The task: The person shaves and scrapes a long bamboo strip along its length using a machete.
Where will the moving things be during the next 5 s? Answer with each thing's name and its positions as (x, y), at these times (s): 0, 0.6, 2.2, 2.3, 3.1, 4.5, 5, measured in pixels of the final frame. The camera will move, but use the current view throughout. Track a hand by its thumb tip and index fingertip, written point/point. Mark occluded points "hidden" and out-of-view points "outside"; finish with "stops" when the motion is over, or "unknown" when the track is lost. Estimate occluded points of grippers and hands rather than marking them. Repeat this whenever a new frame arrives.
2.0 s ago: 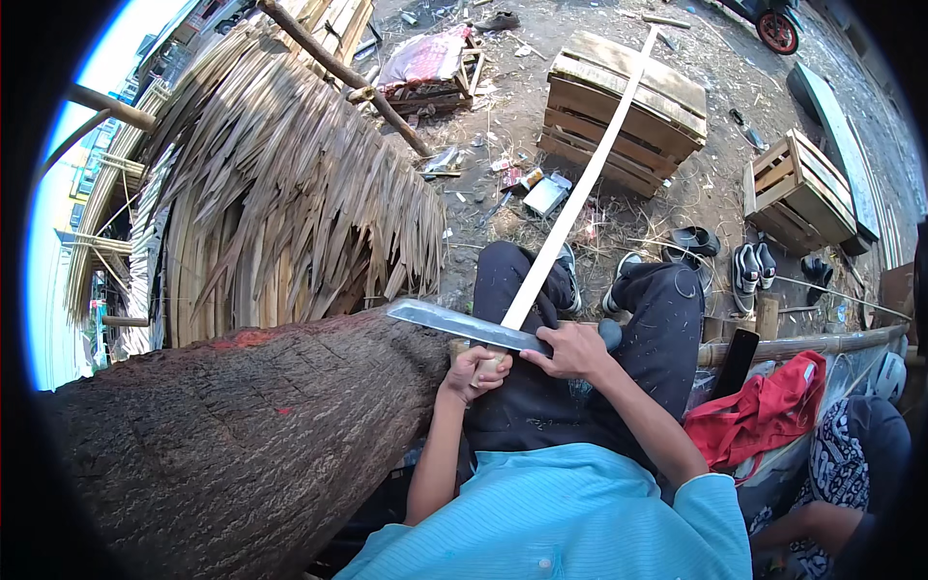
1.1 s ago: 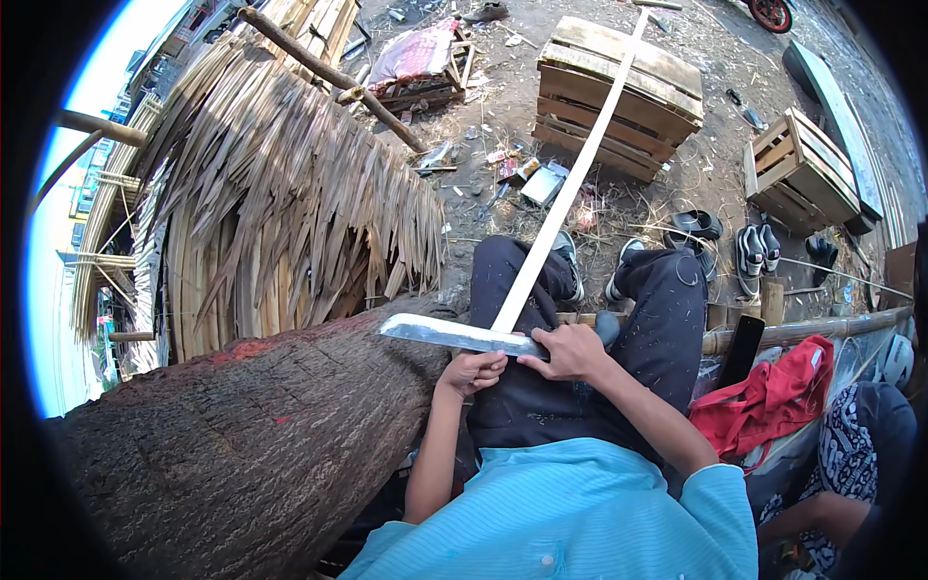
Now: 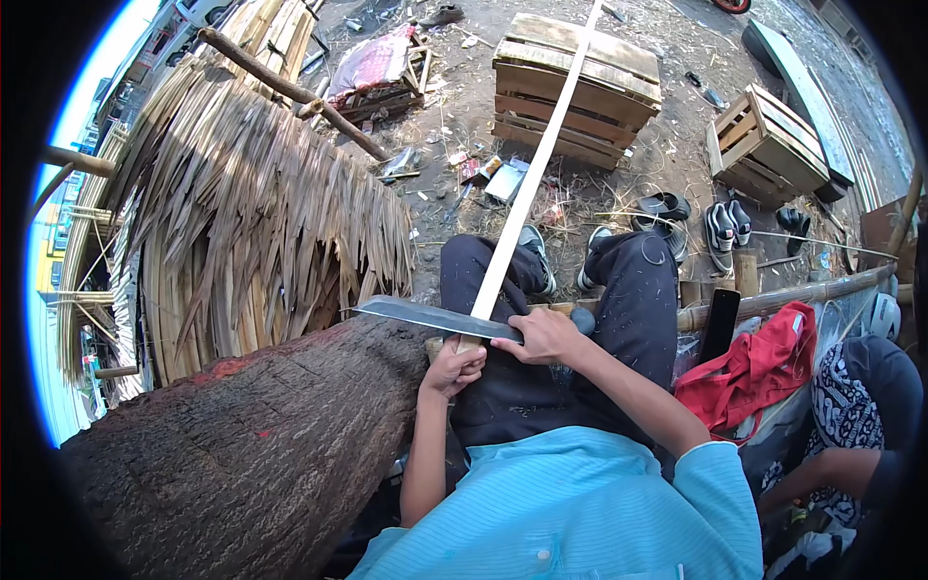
steel machete: (452, 322) (450, 343) (463, 319) (469, 302) (464, 312) (496, 244) (487, 273)
long pale bamboo strip: (536, 171) (535, 171) (536, 164) (537, 162) (537, 156) stops
left hand: (482, 347)/(479, 338) (478, 352)/(488, 335) (473, 341)/(483, 324) (475, 340)/(487, 322) (472, 337)/(488, 322) (467, 336)/(484, 322) (471, 329)/(486, 318)
right hand: (498, 342)/(518, 326) (497, 356)/(520, 341) (506, 327)/(531, 319) (509, 317)/(534, 311) (509, 317)/(531, 302) (528, 272)/(545, 268) (530, 290)/(547, 276)

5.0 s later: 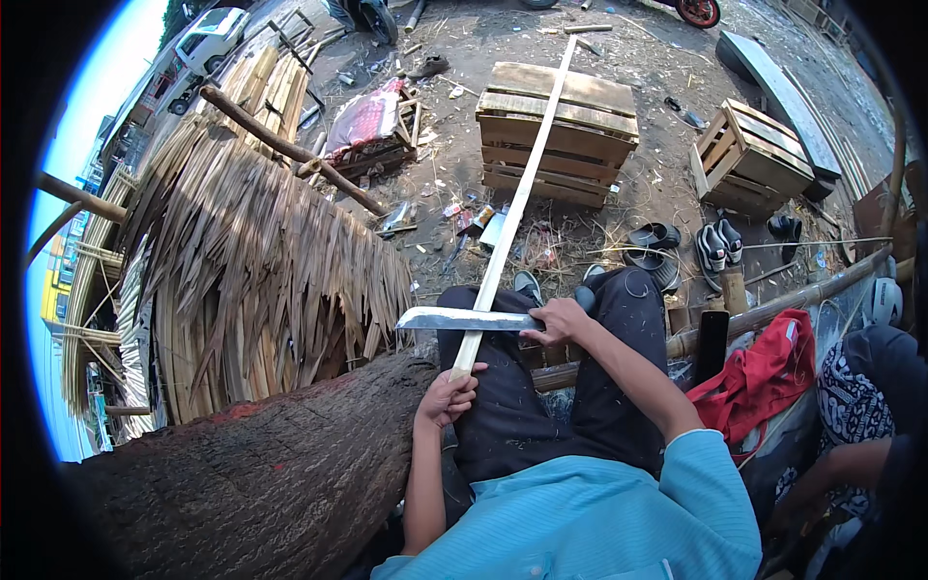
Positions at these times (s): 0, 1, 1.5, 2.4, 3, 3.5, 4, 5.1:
steel machete: (481, 320) (475, 353) (477, 354) (494, 279) (487, 300) (489, 297) (485, 314) (490, 302)
right hand: (522, 333)/(539, 318) (519, 351)/(535, 333) (520, 348)/(535, 329) (521, 304)/(537, 304) (524, 314)/(541, 307) stops

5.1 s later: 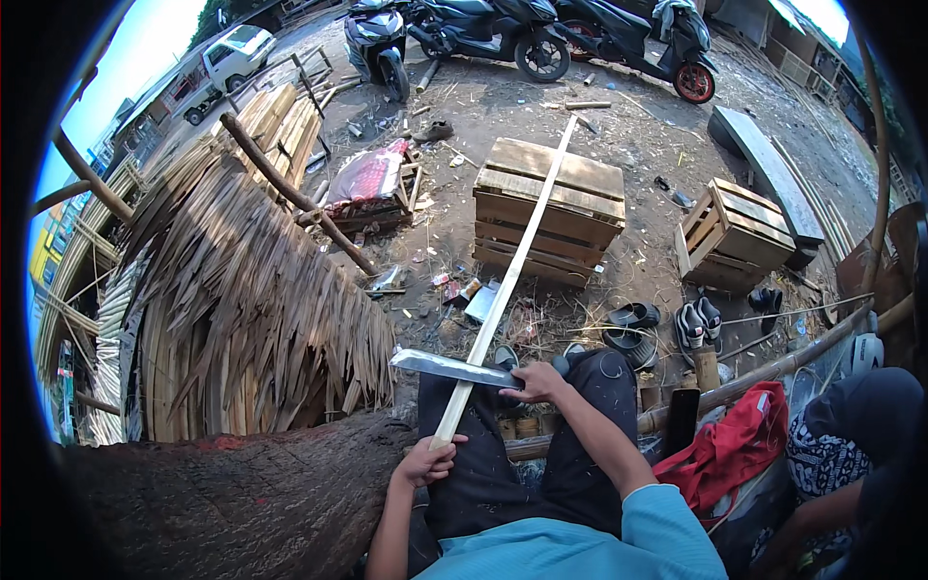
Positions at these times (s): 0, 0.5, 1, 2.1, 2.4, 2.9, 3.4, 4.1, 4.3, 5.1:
steel machete: (470, 373) (486, 335) (498, 319) (494, 326) (468, 393) (460, 389) (535, 309) (527, 307) (499, 323) (542, 302)
left hand: (452, 442)/(464, 435) (454, 440)/(467, 434) (460, 441)/(470, 434) (455, 438)/(467, 432) (449, 438)/(462, 434) (447, 440)/(460, 436) (450, 439)/(462, 434) (430, 426)/(456, 444) (425, 428)/(452, 440) (426, 431)/(443, 442)
right hand: (502, 387)/(520, 377) (504, 369)/(525, 370) (510, 353)/(528, 359) (503, 364)/(519, 364) (501, 395)/(516, 378) (497, 398)/(511, 382) (532, 335)/(542, 350) (524, 339)/(537, 352) (515, 349)/(528, 358) (536, 336)/(546, 348)

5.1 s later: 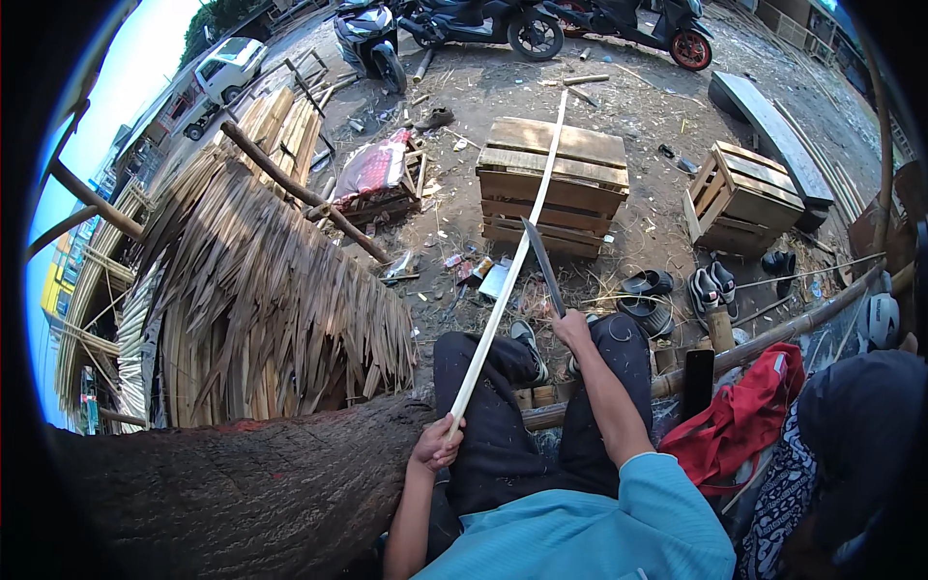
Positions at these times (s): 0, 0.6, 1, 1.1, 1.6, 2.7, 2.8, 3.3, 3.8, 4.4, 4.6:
steel machete: (548, 274) (475, 341) (525, 281) (508, 292) (532, 275) (462, 359) (449, 401) (510, 294) (485, 321) (463, 402) (529, 262)
right hand: (545, 307)/(556, 319) (520, 352)/(523, 337) (533, 312)/(544, 320) (525, 322)/(536, 325) (535, 312)/(548, 321) (503, 378)/(513, 363) (494, 406)/(503, 383) (520, 326)/(534, 337) (513, 351)/(530, 347) (505, 396)/(515, 375) (529, 301)/(542, 318)

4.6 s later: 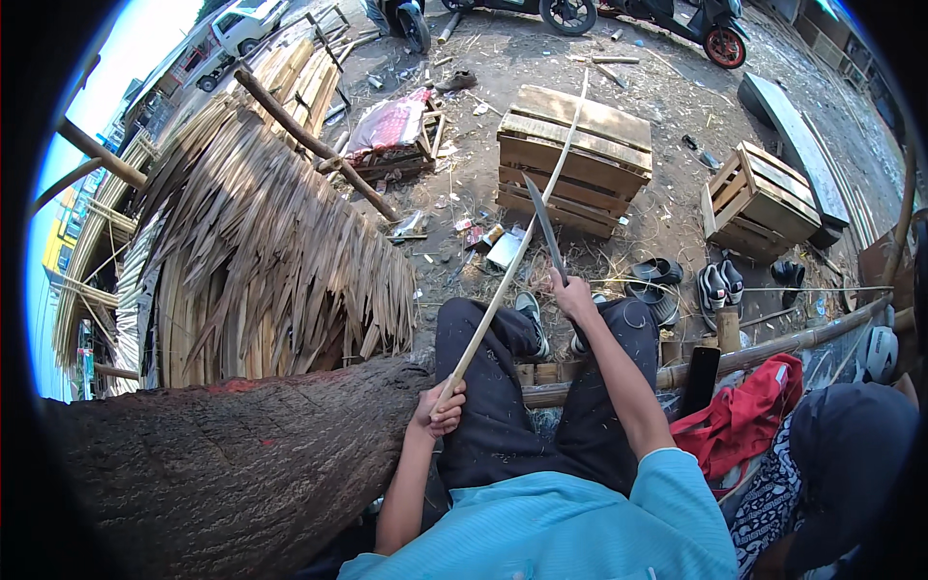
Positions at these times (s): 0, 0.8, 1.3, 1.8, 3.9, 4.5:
steel machete: (548, 235) (562, 238) (488, 329) (498, 289) (564, 242) (535, 245)
right hand: (544, 274)/(554, 294) (557, 272)/(568, 290) (524, 332)/(537, 316) (529, 316)/(543, 312) (567, 266)/(564, 290) (540, 282)/(553, 291)

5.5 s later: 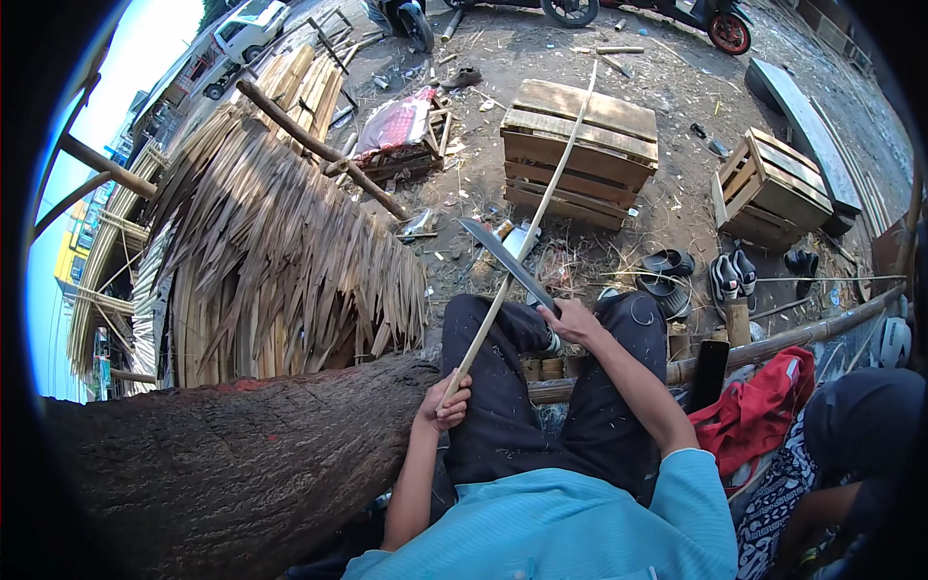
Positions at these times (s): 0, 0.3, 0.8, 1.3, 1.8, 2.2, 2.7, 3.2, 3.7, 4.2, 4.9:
steel machete: (518, 271) (467, 381) (496, 303) (524, 256) (473, 350) (557, 237) (467, 367) (545, 248) (518, 264) (469, 377) (481, 321)
right hand: (538, 305)/(555, 310) (513, 383)/(523, 359) (524, 331)/(543, 328) (539, 290)/(557, 297) (515, 358)/(529, 340) (560, 267)/(569, 291) (512, 371)/(526, 349) (554, 281)/(566, 297) (535, 296)/(553, 301) (513, 374)/(525, 349) (523, 337)/(537, 322)

